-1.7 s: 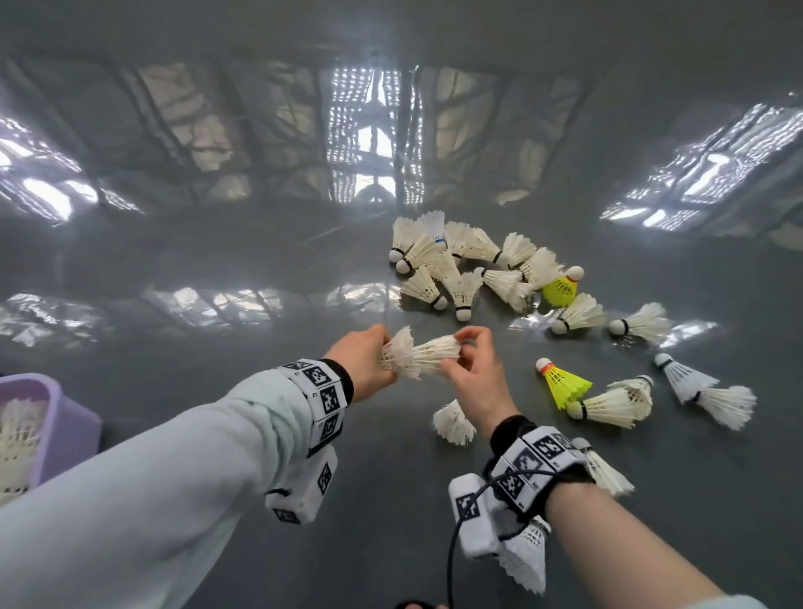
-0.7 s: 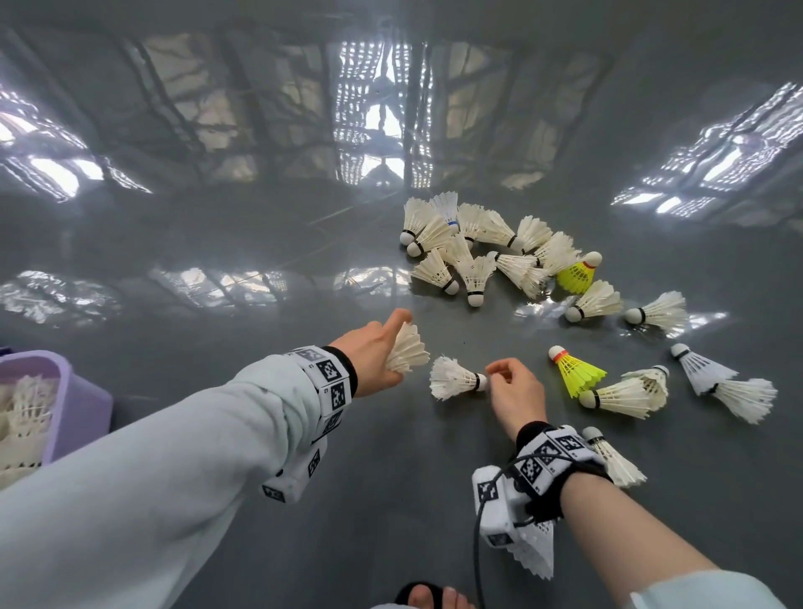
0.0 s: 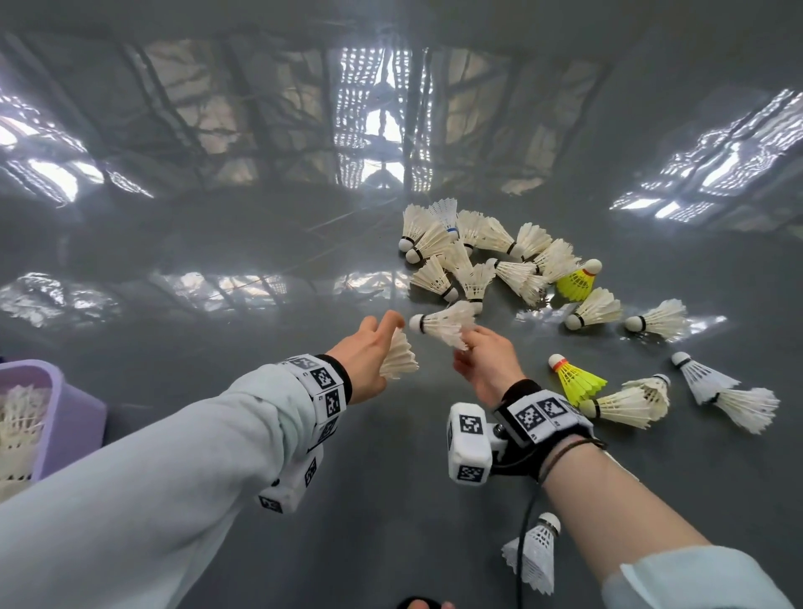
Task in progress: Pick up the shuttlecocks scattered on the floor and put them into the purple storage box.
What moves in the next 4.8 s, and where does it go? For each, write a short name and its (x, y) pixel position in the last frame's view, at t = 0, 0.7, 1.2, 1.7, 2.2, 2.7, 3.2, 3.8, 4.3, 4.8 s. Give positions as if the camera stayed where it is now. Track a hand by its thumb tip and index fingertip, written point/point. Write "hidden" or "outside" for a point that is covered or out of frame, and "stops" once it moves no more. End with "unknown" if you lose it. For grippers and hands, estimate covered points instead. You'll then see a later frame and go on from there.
stack of white shuttlecocks: (397, 355) (432, 357) (417, 354) (410, 356) (401, 356) (390, 349) (392, 355) (375, 363) (347, 340) (6, 343)
white feather shuttlecock: (444, 325) (466, 354) (444, 350) hidden hidden hidden hidden hidden hidden hidden
yellow shuttlecock with red band: (576, 379) (576, 379) (490, 322) (438, 343) (412, 335) (397, 329) (399, 330) (381, 340) (348, 319) outside
white feather shuttlecock: (476, 284) (476, 284) (476, 284) (476, 284) (476, 284) (459, 295) (405, 311) (387, 320) (356, 303) hidden
white feather shuttlecock: (434, 280) (434, 280) (434, 280) (434, 280) (434, 280) (434, 280) (434, 280) (428, 281) (383, 291) (85, 309)
left hand: (381, 376)/(398, 330) (430, 387)/(443, 328) (412, 378)/(421, 323) (407, 380)/(422, 307) (398, 372)/(403, 314) (384, 364)/(389, 311) (402, 372)/(404, 286) (379, 376)/(378, 312) (353, 355)/(355, 277) (14, 375)/outside
right hand: (457, 336)/(453, 329) (575, 391)/(603, 405) (499, 333)/(497, 331) (444, 355)/(439, 356) (472, 294)/(473, 261) (464, 306)/(469, 311) (413, 318)/(412, 333) (438, 287)/(428, 278) (388, 296)/(383, 293) (105, 307)/(109, 319)

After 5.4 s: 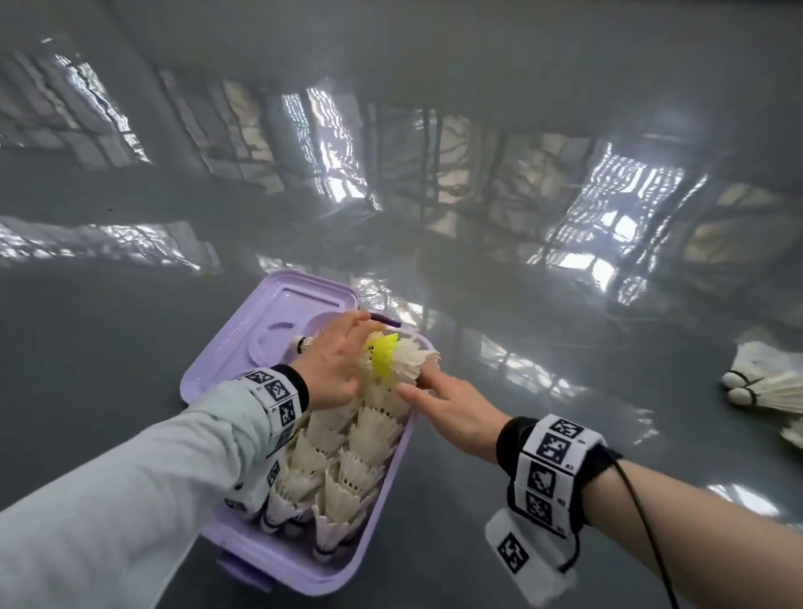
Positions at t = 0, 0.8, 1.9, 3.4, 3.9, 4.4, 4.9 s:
stack of white shuttlecocks: (369, 355) (367, 333) (374, 342) (366, 340) (370, 337) hidden hidden
yellow shuttlecock with red band: (383, 355) (389, 337) (388, 345) (383, 343) (380, 339) hidden hidden
white feather shuttlecock: (415, 362) (419, 352) (417, 342) (404, 361) (403, 365) hidden hidden
left hand: (354, 369)/(383, 324) (354, 347)/(338, 317) (377, 341)/(368, 339) (375, 349)/(365, 320) (369, 324)/(360, 295) (646, 300)/(642, 284) outside/(794, 310)
right hand: (399, 384)/(397, 378) (400, 384)/(410, 389) (424, 343)/(422, 360) (394, 415)/(395, 378) (432, 376)/(420, 375) (659, 386)/(652, 365) outside

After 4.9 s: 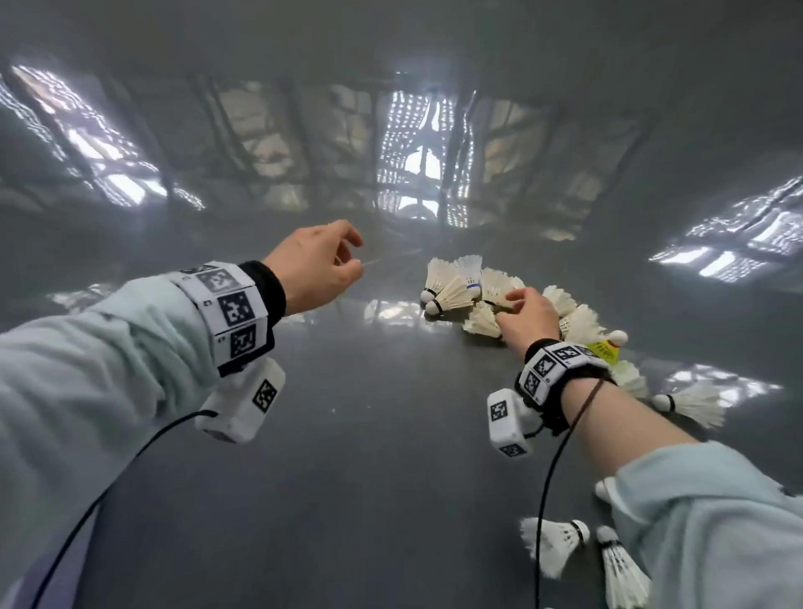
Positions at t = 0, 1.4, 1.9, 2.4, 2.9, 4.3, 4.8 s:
white feather shuttlecock: (484, 321) (484, 321) (390, 359) (370, 346) (390, 314) (367, 321) (371, 376)
white feather shuttlecock: (449, 298) (415, 339) (348, 343) (347, 347) (345, 347) (365, 336) (366, 384)
white feather shuttlecock: (438, 278) (438, 278) (438, 278) (438, 278) (438, 278) (433, 311) (410, 344)
left hand: (358, 257)/(360, 242) (416, 358)/(417, 318) (348, 353)/(336, 338) (353, 357)/(337, 337) (338, 355)/(336, 333) (373, 330)/(356, 291) (356, 395)/(366, 346)
right hand: (501, 315)/(506, 299) (424, 319)/(425, 317) (395, 357)/(402, 337) (387, 367)/(373, 351) (378, 325)/(382, 325) (429, 311)/(447, 297) (416, 343)/(421, 346)

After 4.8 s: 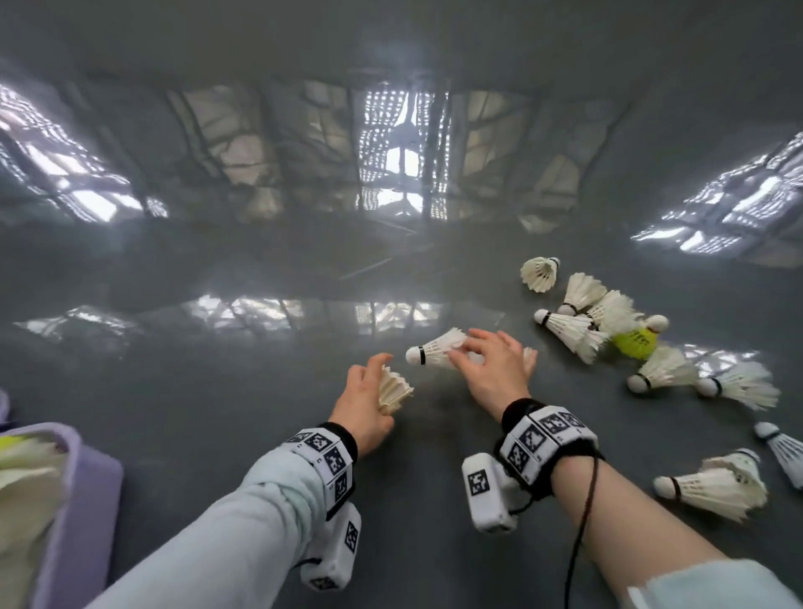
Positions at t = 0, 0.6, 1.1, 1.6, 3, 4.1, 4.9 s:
white feather shuttlecock: (438, 350) (400, 392) (423, 364) (425, 379) hidden hidden hidden
white shuttlecock with blue band: hidden (406, 347) (406, 339) (406, 339) (429, 330) (421, 366) (421, 365)
white feather shuttlecock: (515, 283) (515, 283) (511, 326) (507, 371) (379, 369) (416, 390) hidden
left hand: (386, 413)/(392, 356) (397, 416)/(390, 333) (425, 392)/(416, 342) (422, 407)/(421, 352) (379, 406)/(368, 345) (418, 421)/(412, 346) (418, 418)/(409, 338)
right hand: (448, 349)/(452, 351) (399, 380)/(402, 387) (515, 346)/(517, 321) (511, 356)/(509, 336) (421, 344)/(432, 342) (462, 337)/(472, 327) (563, 331)/(584, 320)

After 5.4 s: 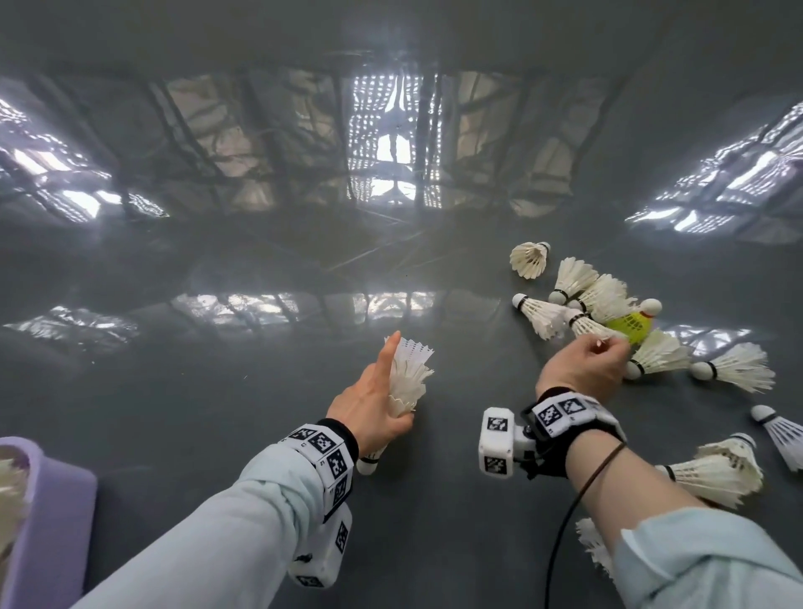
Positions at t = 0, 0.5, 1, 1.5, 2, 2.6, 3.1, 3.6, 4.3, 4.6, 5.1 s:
white shuttlecock with blue band: (412, 359) (409, 372) (316, 350) outside hidden hidden hidden hidden hidden hidden hidden
white feather shuttlecock: (540, 314) (540, 314) (540, 314) (540, 314) (540, 314) (540, 314) (540, 314) (540, 314) (540, 314) (541, 326) (491, 338)
white feather shuttlecock: (592, 330) (424, 349) (339, 337) outside outside outside hidden hidden hidden hidden hidden
white feather shuttlecock: (602, 296) (602, 296) (602, 296) (602, 296) (602, 296) (602, 296) (602, 296) (602, 296) (602, 296) (584, 303) (526, 320)
white feather shuttlecock: hidden (607, 314) (607, 314) (607, 314) (607, 314) (607, 314) (607, 314) (607, 314) (607, 314) (593, 320) (564, 332)
left hand: (408, 415)/(399, 332) (401, 428)/(402, 339) (301, 399)/(277, 311) outside outside outside outside (431, 305)/(434, 287) (524, 328)/(546, 274) (526, 338)/(522, 310) (481, 358)/(474, 337)
right hand: (602, 337)/(602, 336) (439, 336)/(435, 342) (355, 334)/(342, 340) outside outside outside (115, 501)/(96, 511) (600, 321)/(596, 312) (597, 302)/(620, 267) (589, 322)/(606, 309) (540, 332)/(548, 323)

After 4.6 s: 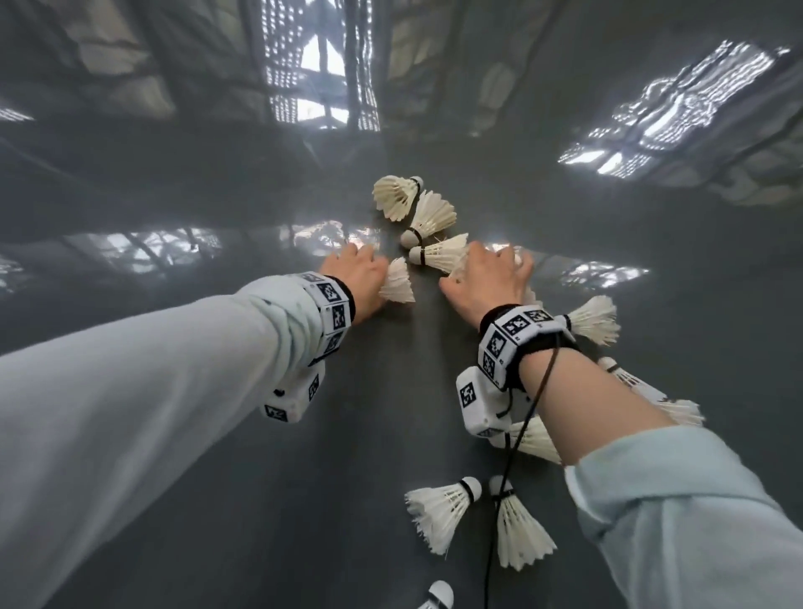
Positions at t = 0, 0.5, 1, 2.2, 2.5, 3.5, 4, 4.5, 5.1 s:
white feather shuttlecock: (397, 196) (397, 196) (397, 196) (397, 196) (397, 196) (307, 241) (207, 292) (171, 319) (191, 349)
white feather shuttlecock: (395, 281) (310, 301) (218, 329) (217, 304) (229, 268) (216, 300) hidden hidden hidden
white feather shuttlecock: (429, 217) (429, 217) (429, 217) (429, 217) (408, 235) (327, 305) (264, 366) (234, 382) (183, 323)
white feather shuttlecock: (440, 255) (340, 282) (234, 324) hidden hidden hidden hidden hidden hidden
white feather shuttlecock: (439, 277) (391, 295) (277, 339) (229, 295) (254, 253) (238, 289) hidden hidden hidden
left hand: (380, 294)/(380, 261) (301, 326)/(296, 300) (235, 366)/(241, 300) (228, 335)/(243, 234) (237, 297)/(238, 216) (206, 329)/(222, 258) (130, 339)/(155, 234) (162, 373)/(146, 252) (193, 406)/(188, 289)
right hand: (448, 276)/(469, 261) (363, 295)/(377, 283) (251, 362)/(260, 356) (214, 247)/(223, 240) (382, 238)/(392, 203) (318, 251)/(311, 274) (220, 314)/(234, 326) (200, 313)/(211, 343) (213, 271)/(216, 266)

